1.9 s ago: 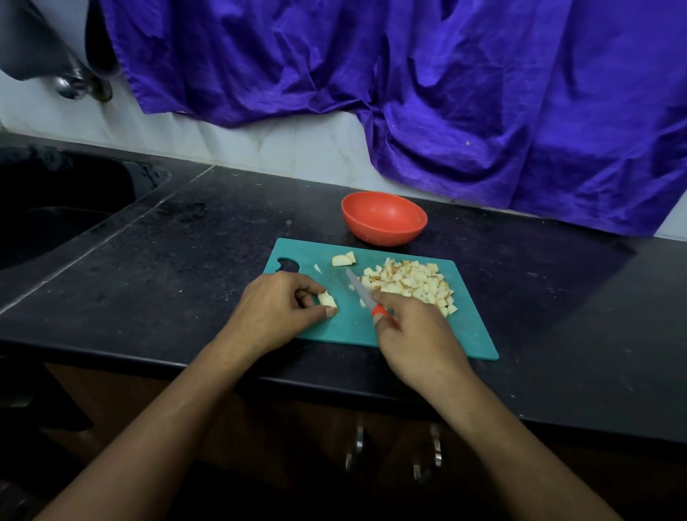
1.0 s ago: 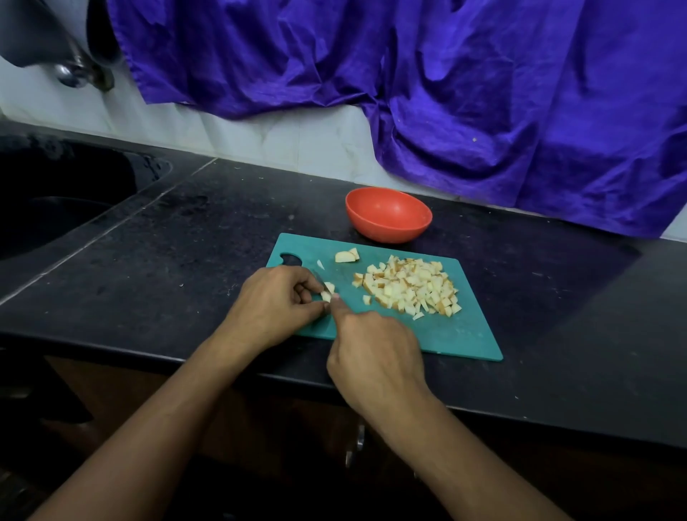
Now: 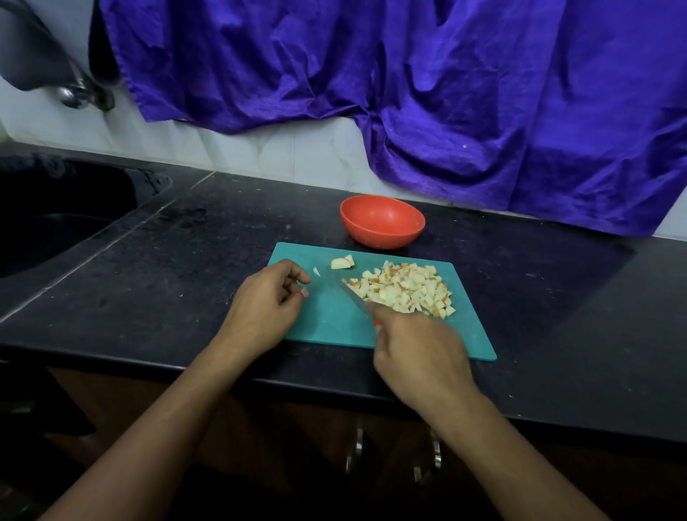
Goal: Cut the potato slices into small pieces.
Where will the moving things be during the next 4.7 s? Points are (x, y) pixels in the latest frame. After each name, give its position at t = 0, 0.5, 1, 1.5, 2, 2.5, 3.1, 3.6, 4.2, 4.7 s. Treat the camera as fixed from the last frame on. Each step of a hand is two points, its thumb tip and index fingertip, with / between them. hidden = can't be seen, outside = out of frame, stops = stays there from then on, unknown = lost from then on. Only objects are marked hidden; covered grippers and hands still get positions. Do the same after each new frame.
knife with orange handle: (369, 315) (384, 292) (394, 288) (392, 289) (387, 292) (385, 293) (383, 294) (372, 301) (369, 305) (356, 310)
stacked potato slices: (342, 262) (342, 262) (345, 259) (327, 281) (331, 302) (327, 294) (333, 299) stops
left hand: (301, 289)/(308, 282) (320, 279)/(320, 272) (346, 264)/(351, 257) (331, 282)/(326, 279) (337, 305)/(332, 295) (330, 297)/(332, 279) (336, 304)/(329, 296) (338, 301)/(325, 300) (329, 306)/(329, 296) (332, 300)/(324, 297)
right hand: (376, 320)/(364, 285) (388, 300)/(380, 268) (397, 296)/(393, 269) (394, 296)/(390, 271) (390, 299)/(385, 274) (388, 300)/(385, 275) (386, 301)/(383, 274) (374, 307)/(369, 275) (370, 309)/(363, 279) (359, 312)/(345, 280)

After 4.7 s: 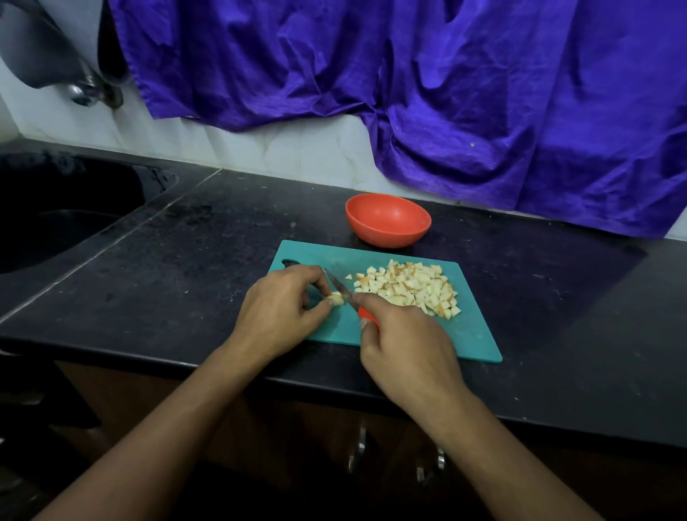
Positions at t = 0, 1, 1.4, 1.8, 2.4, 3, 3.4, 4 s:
knife with orange handle: (361, 309) (371, 314) (346, 303) (353, 311) (363, 323) (369, 321) (366, 313) (344, 310)
right hand: (363, 311)/(350, 279) (372, 312)/(359, 285) (348, 304)/(337, 285) (342, 329)/(336, 283) (362, 321)/(350, 288) (376, 326)/(362, 296) (369, 312)/(359, 284) (350, 312)/(334, 279)

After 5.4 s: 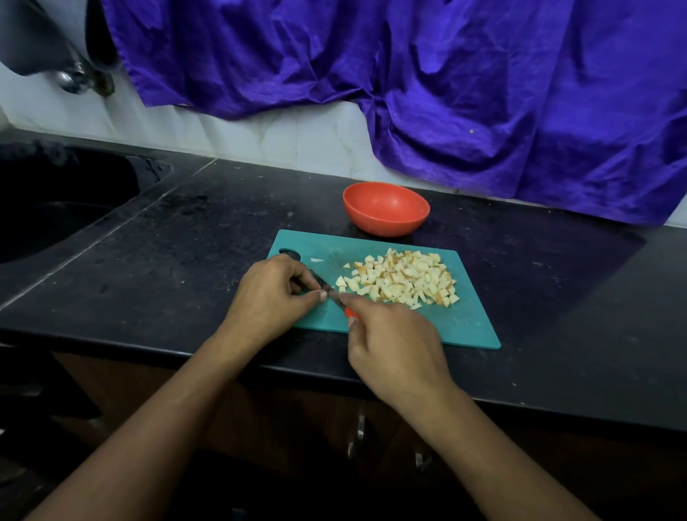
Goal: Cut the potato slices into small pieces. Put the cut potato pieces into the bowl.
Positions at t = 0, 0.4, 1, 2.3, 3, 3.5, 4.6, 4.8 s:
knife with orange handle: (346, 308) (348, 311) (423, 272) (559, 253) (551, 265) (501, 255) stops
diced potato pieces: (401, 277) (401, 277) (401, 277) (401, 277) (401, 277) (401, 277) (392, 277) (381, 273)
left hand: (324, 292)/(318, 292) (320, 290)/(319, 291) (336, 288)/(341, 278) (430, 284)/(435, 270) (444, 284)/(449, 281) (385, 259)/(378, 243) (386, 298)/(393, 248) (378, 294)/(383, 257)
right hand: (352, 310)/(335, 276) (359, 317)/(344, 283) (418, 286)/(415, 255) (486, 274)/(494, 251) (513, 287)/(513, 275) (436, 255)/(444, 245) (400, 301)/(411, 254) (380, 296)/(379, 253)

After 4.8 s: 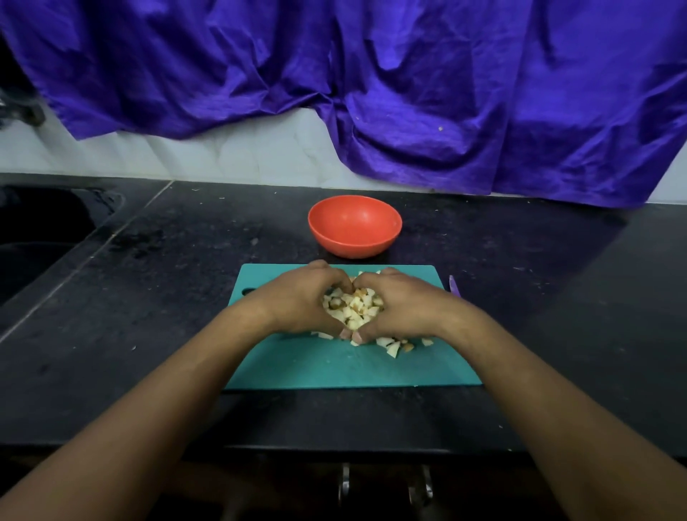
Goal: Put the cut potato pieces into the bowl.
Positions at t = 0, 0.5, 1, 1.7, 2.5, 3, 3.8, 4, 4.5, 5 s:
diced potato pieces: (353, 307) (359, 310) (354, 286) (367, 283) (355, 314) (355, 314) (346, 307) (344, 298) (362, 287) (362, 284)
left hand: (350, 336)/(354, 291) (339, 347)/(335, 288) (338, 312)/(346, 285) (342, 295)/(356, 277) (349, 202)/(355, 210) (344, 202)/(349, 200) (338, 339)/(342, 290) (332, 330)/(344, 294) (348, 303)/(358, 282) (350, 279)/(373, 269)
right hand: (352, 338)/(349, 285) (376, 346)/(372, 283) (357, 311)/(352, 284) (357, 270)/(348, 271) (354, 163)/(354, 206) (354, 167)/(354, 202) (347, 348)/(344, 293) (348, 335)/(343, 290) (367, 274)/(347, 279) (378, 277)/(350, 274)

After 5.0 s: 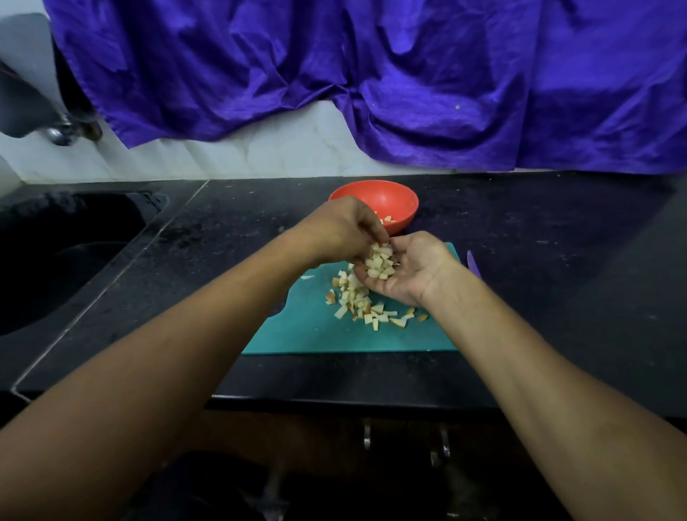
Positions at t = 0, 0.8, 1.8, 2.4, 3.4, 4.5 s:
diced potato pieces: (379, 261) (397, 242) (368, 285) stops
left hand: (365, 254)/(386, 244) (343, 246)/(348, 243) (346, 252)/(351, 246) (354, 255)/(359, 251) (348, 259)/(363, 247) (346, 260)/(360, 256)
right hand: (391, 252)/(365, 250) (404, 229)/(384, 229) (368, 162)/(364, 167) (427, 245)/(418, 245) (391, 254)/(369, 257) (420, 279)/(410, 287)

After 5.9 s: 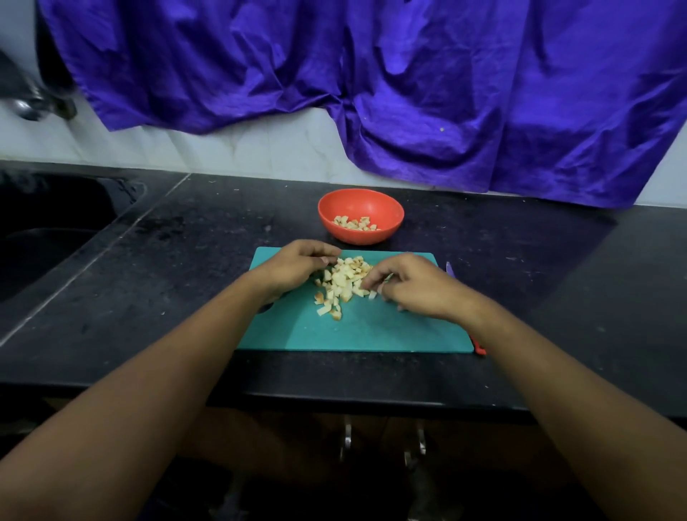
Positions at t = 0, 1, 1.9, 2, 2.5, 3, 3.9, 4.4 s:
diced potato pieces: (343, 283) (347, 281) (351, 286) (350, 285) (349, 268) (373, 267) (395, 195) (348, 290)
left hand: (323, 262)/(338, 255) (313, 275)/(323, 273) (304, 286)/(304, 256) (320, 304)/(315, 262) (338, 286)/(345, 263) (361, 262)/(373, 246) (328, 274)/(336, 262) (330, 274)/(338, 261)
right hand: (383, 286)/(362, 287) (385, 280)/(376, 283) (381, 273)/(379, 260) (374, 295)/(377, 265) (354, 280)/(346, 267) (378, 257)/(352, 252) (402, 184)/(383, 185) (366, 159)/(361, 192)

